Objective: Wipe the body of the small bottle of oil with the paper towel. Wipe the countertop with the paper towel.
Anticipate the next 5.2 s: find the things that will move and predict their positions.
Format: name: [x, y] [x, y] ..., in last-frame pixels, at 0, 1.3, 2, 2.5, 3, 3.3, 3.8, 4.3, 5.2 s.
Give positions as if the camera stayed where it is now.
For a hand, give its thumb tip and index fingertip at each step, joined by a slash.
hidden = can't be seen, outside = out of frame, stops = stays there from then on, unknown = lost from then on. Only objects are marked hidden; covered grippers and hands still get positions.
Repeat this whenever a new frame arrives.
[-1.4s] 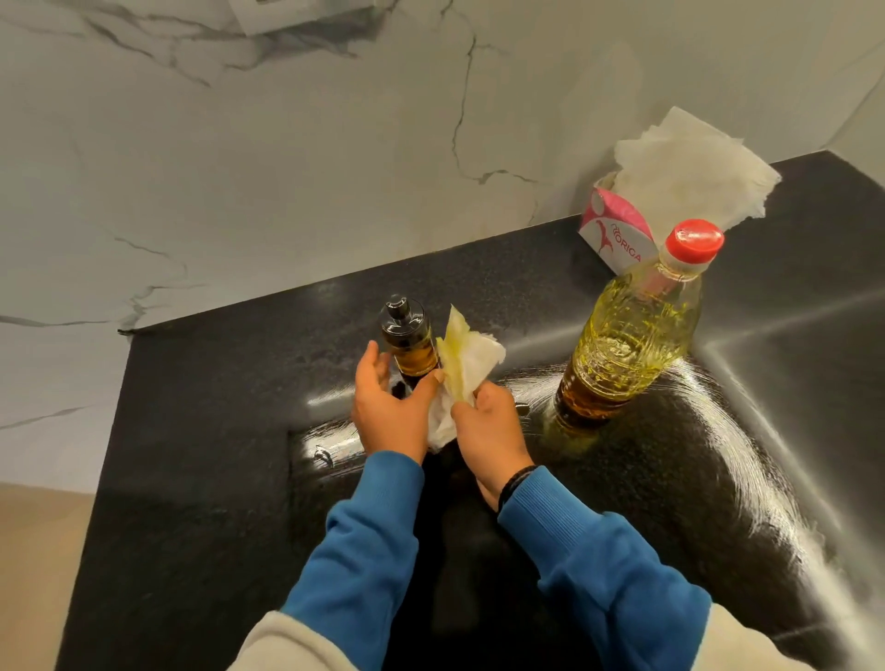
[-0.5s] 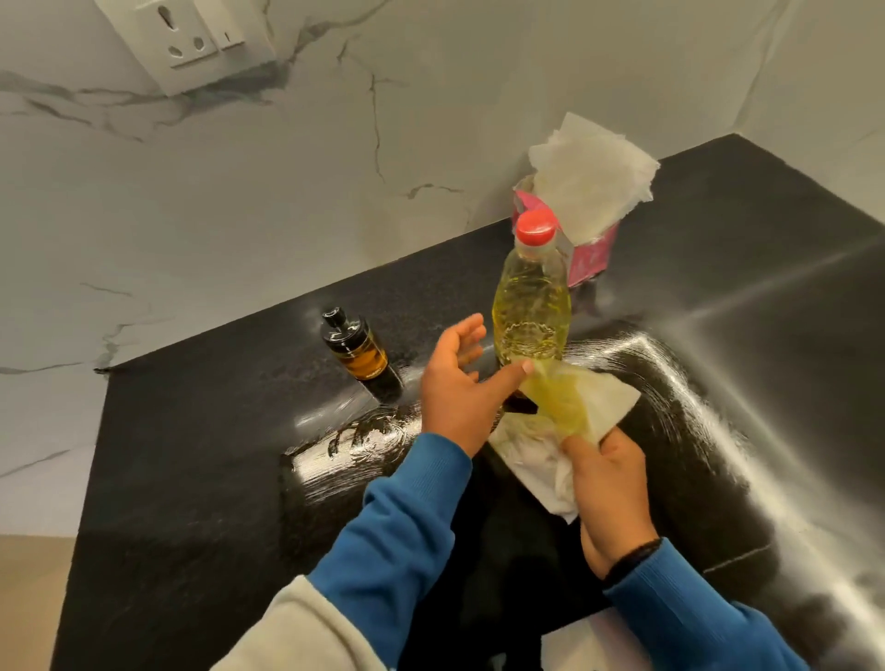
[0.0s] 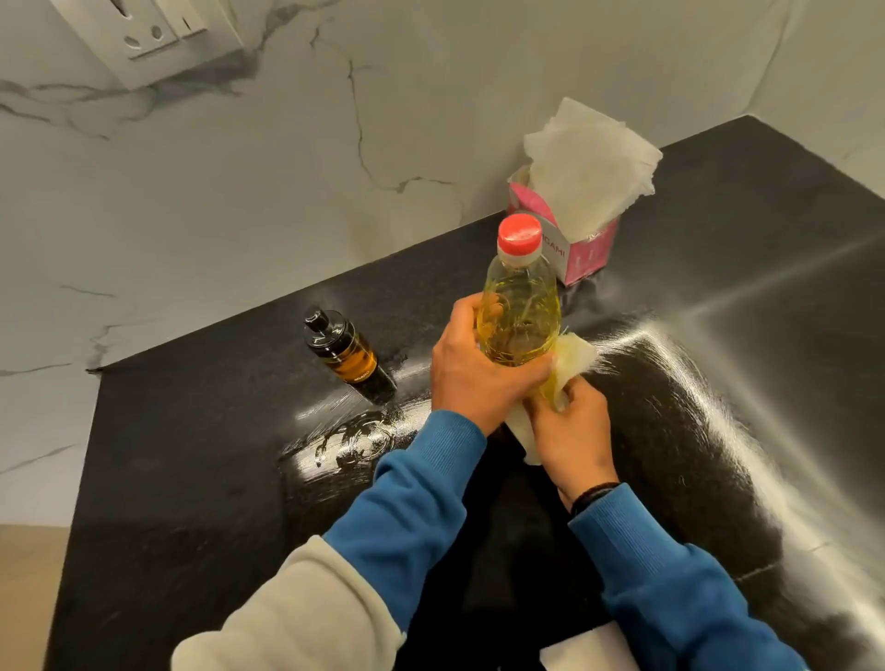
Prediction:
oil-stained white paper towel: [560, 376] [462, 354] [408, 405] [242, 473] [357, 476] [447, 460] [517, 441] [468, 368] [605, 362]
large oil bottle with red cap: [519, 307] [440, 264] stops
left hand: [557, 356]/[502, 305] [435, 355]/[423, 336] [219, 543]/[201, 513] [184, 569]/[160, 527] [321, 539]/[338, 471] [408, 502]/[430, 447] [495, 461]/[513, 430] [472, 402]/[470, 360] [602, 401]/[607, 363]
right hand: [523, 379]/[526, 379] [457, 367]/[448, 353] [380, 426]/[408, 391] [200, 539]/[212, 485] [335, 528]/[335, 464] [406, 509]/[415, 442] [511, 507]/[517, 443] [485, 423]/[487, 369] [602, 423]/[623, 372]

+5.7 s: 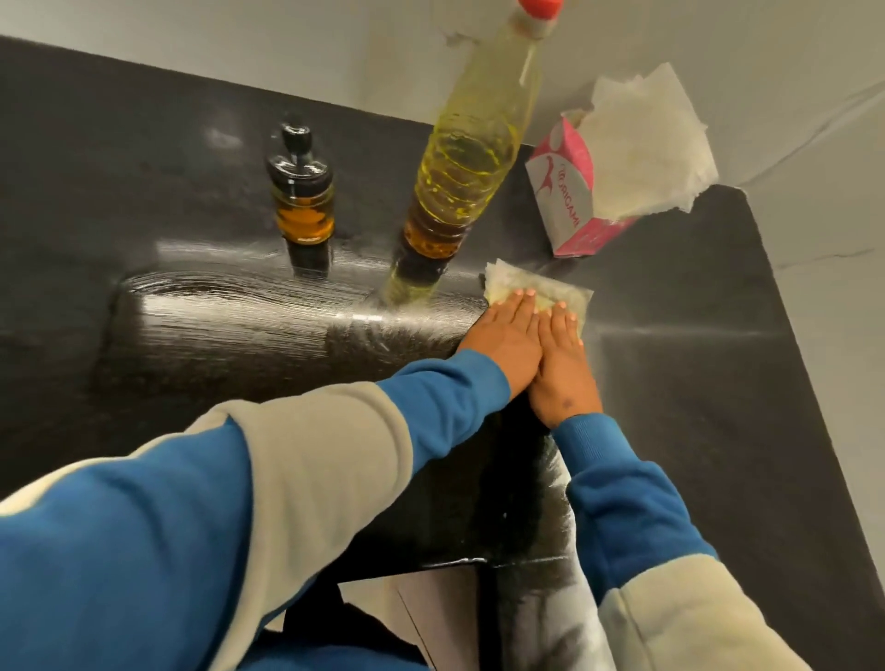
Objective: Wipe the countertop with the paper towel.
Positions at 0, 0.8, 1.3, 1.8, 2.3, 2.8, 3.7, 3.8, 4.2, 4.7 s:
oil-stained white paper towel: [538, 296] [241, 275] outside outside outside outside [322, 336] [354, 334] [475, 323] [583, 331]
left hand: [527, 335]/[536, 296] [254, 336]/[252, 272] [14, 315]/outside outside outside outside [338, 405]/[339, 336] [365, 405]/[367, 337] [473, 381]/[480, 323] [576, 385]/[586, 335]
right hand: [527, 349]/[547, 306] [208, 319]/[262, 278] outside/[12, 246] outside outside outside [286, 401]/[351, 342] [320, 399]/[380, 342] [452, 372]/[490, 331] [565, 367]/[591, 341]

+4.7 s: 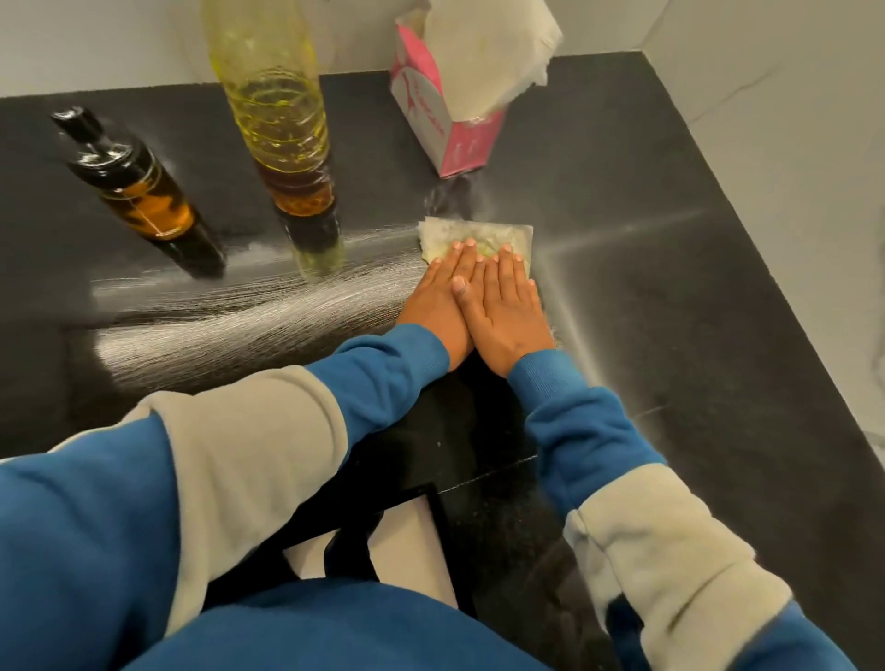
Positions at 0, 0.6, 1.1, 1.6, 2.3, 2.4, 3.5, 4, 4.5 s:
oil-stained white paper towel: [476, 245] [521, 291] [409, 329] [140, 357] outside outside outside [188, 401] [405, 342]
left hand: [486, 301]/[483, 248] [521, 350]/[527, 295] [415, 402]/[418, 336] [186, 429]/[163, 361] outside outside outside [232, 470]/[212, 401] [419, 412]/[418, 346]
right hand: [458, 285]/[493, 253] [499, 334]/[536, 300] [377, 391]/[429, 338] [89, 446]/[179, 354] outside outside outside [162, 505]/[227, 401] [380, 415]/[425, 352]

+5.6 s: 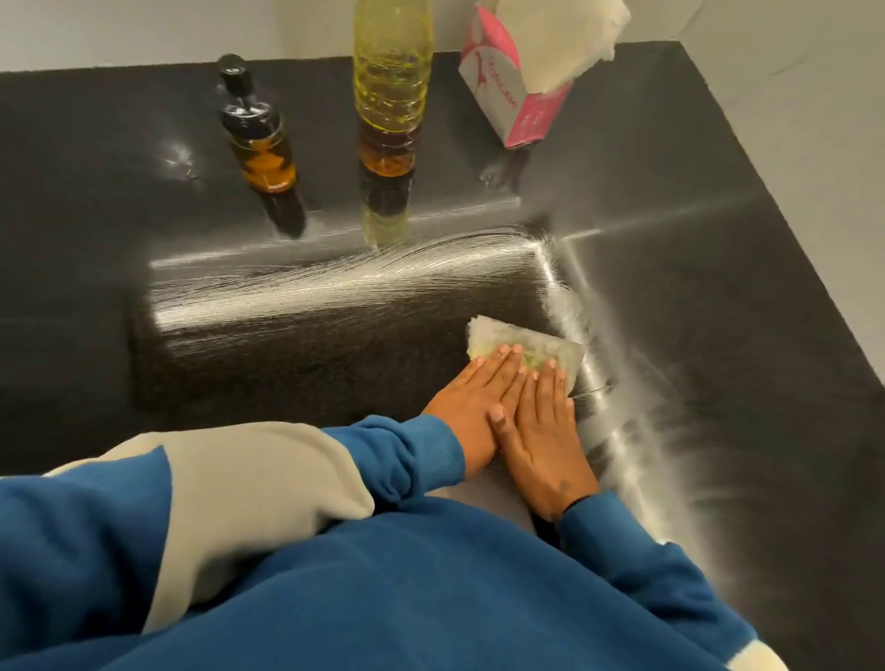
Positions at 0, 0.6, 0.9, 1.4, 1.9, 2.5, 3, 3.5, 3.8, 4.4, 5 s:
oil-stained white paper towel: [524, 350] [239, 394] [24, 463] outside outside outside outside [4, 357] outside [87, 391] [147, 343]
left hand: [507, 413]/[527, 359] [261, 471]/[261, 399] [81, 540]/[82, 471] outside outside outside [13, 588]/[31, 524] [71, 410]/[43, 350] [62, 322]/[31, 267] [141, 454]/[119, 391] [177, 407]/[175, 354]
right hand: [498, 409]/[532, 364] [184, 532]/[260, 413] outside/[58, 474] outside outside outside outside outside/[44, 364] outside/[51, 278] [76, 536]/[117, 406] [127, 479]/[173, 362]

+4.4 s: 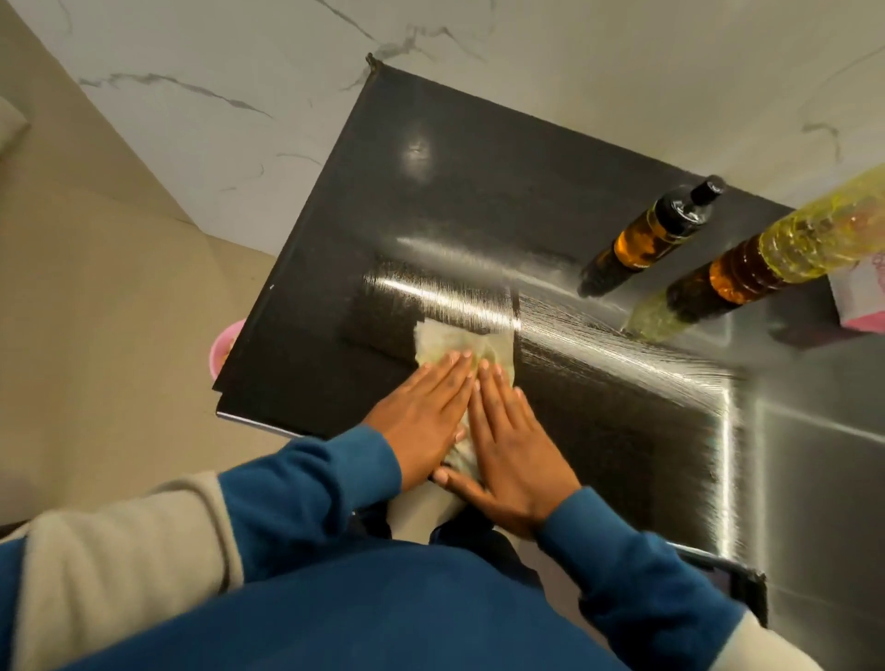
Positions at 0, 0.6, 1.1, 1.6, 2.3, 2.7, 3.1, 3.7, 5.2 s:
oil-stained white paper towel: [465, 356] [511, 341] [563, 256] [581, 404] [651, 310] [688, 359] [681, 458] [771, 355] [866, 407]
left hand: [462, 419]/[470, 363] [502, 399]/[507, 355] [556, 306]/[563, 256] [575, 476]/[567, 421] [636, 362]/[645, 310] [669, 420]/[677, 363] [655, 538]/[663, 476] [728, 398]/[758, 358] [826, 433]/[849, 405]
right hand: [435, 464]/[473, 377] [482, 444]/[516, 365] [542, 341]/[572, 273] [575, 521]/[592, 430] [644, 395]/[653, 327] [685, 454]/[693, 377] [665, 563]/[687, 492] [724, 418]/[775, 373] [805, 454]/[872, 429]

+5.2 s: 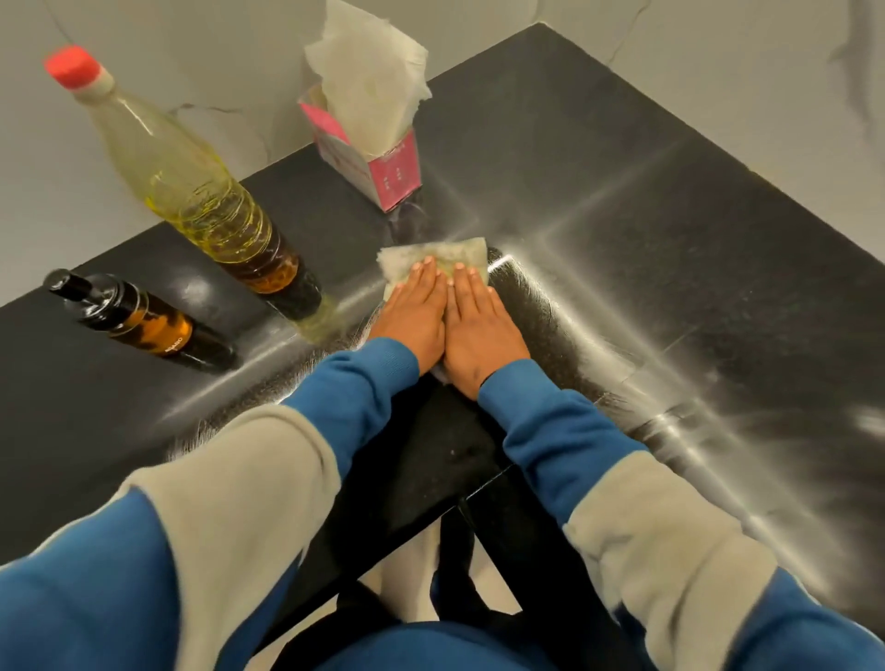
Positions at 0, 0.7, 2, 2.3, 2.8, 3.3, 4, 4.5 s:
oil-stained white paper towel: [434, 264] [483, 409] [84, 647] [39, 648] outside outside outside outside
left hand: [436, 309]/[437, 267] [478, 463]/[488, 408] [58, 658]/[56, 641] [23, 655]/[13, 639] outside outside outside outside
right hand: [434, 343]/[453, 275] [481, 495]/[502, 435] [117, 622]/[69, 654] [59, 634]/[25, 641] [26, 645]/outside outside outside outside

